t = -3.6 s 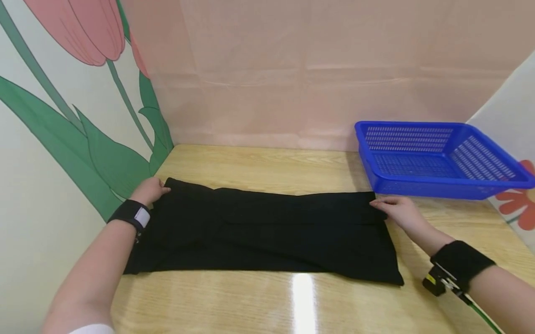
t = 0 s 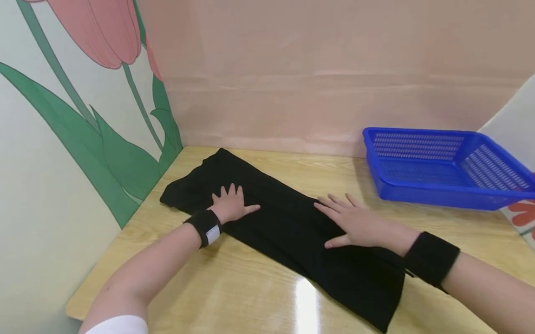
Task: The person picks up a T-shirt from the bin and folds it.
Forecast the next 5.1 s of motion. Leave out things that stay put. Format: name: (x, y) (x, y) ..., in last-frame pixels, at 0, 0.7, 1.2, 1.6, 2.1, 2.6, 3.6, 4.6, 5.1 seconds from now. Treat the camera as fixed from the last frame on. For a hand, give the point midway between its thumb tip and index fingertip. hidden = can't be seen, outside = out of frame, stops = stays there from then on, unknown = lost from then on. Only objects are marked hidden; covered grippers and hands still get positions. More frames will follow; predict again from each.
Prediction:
black T-shirt: (279, 224) (279, 223) (285, 228) (286, 229) (296, 233) (298, 233) (304, 225) (306, 212) (307, 207)
left hand: (263, 197) (267, 204) (275, 205) (286, 208) (305, 210) (305, 213) (308, 209) unknown
right hand: (332, 224) (300, 220) (302, 231) (304, 241) (310, 245) (319, 220) (324, 220) unknown

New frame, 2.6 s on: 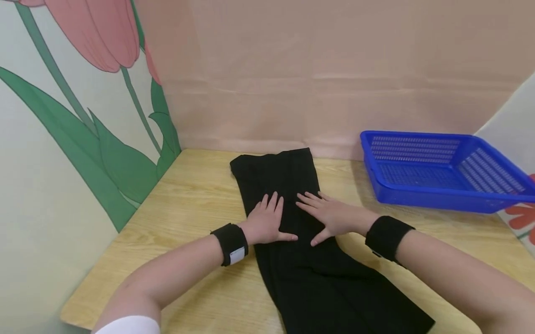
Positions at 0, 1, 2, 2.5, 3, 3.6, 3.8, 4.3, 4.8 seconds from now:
black T-shirt: (296, 236) (301, 228) (304, 215) stops

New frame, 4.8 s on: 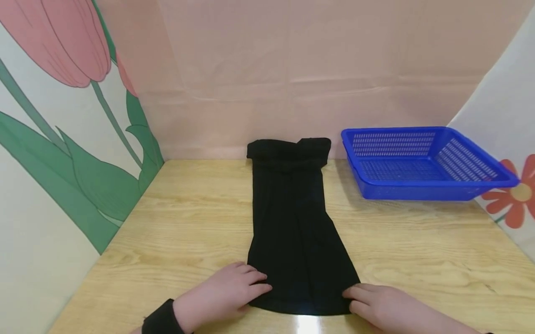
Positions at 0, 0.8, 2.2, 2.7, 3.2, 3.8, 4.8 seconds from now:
black T-shirt: (290, 213) (290, 214) (294, 230) (299, 243) (300, 244) (303, 234) (296, 219)
left hand: (274, 298) (265, 310) (278, 305) (276, 333) (295, 301) (286, 211) (283, 192)

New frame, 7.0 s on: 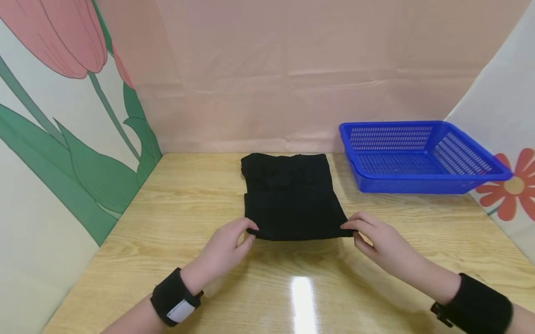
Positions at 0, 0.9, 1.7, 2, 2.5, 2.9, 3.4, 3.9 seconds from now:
black T-shirt: (292, 202) (312, 241) (304, 234) (304, 235) (304, 238) (303, 238) (302, 239) hidden
left hand: (270, 234) (265, 215) (278, 187) (278, 193) (276, 204) (309, 246) (307, 253) unknown
right hand: (361, 231) (405, 219) (352, 189) (348, 198) (340, 205) (333, 245) (333, 258) unknown

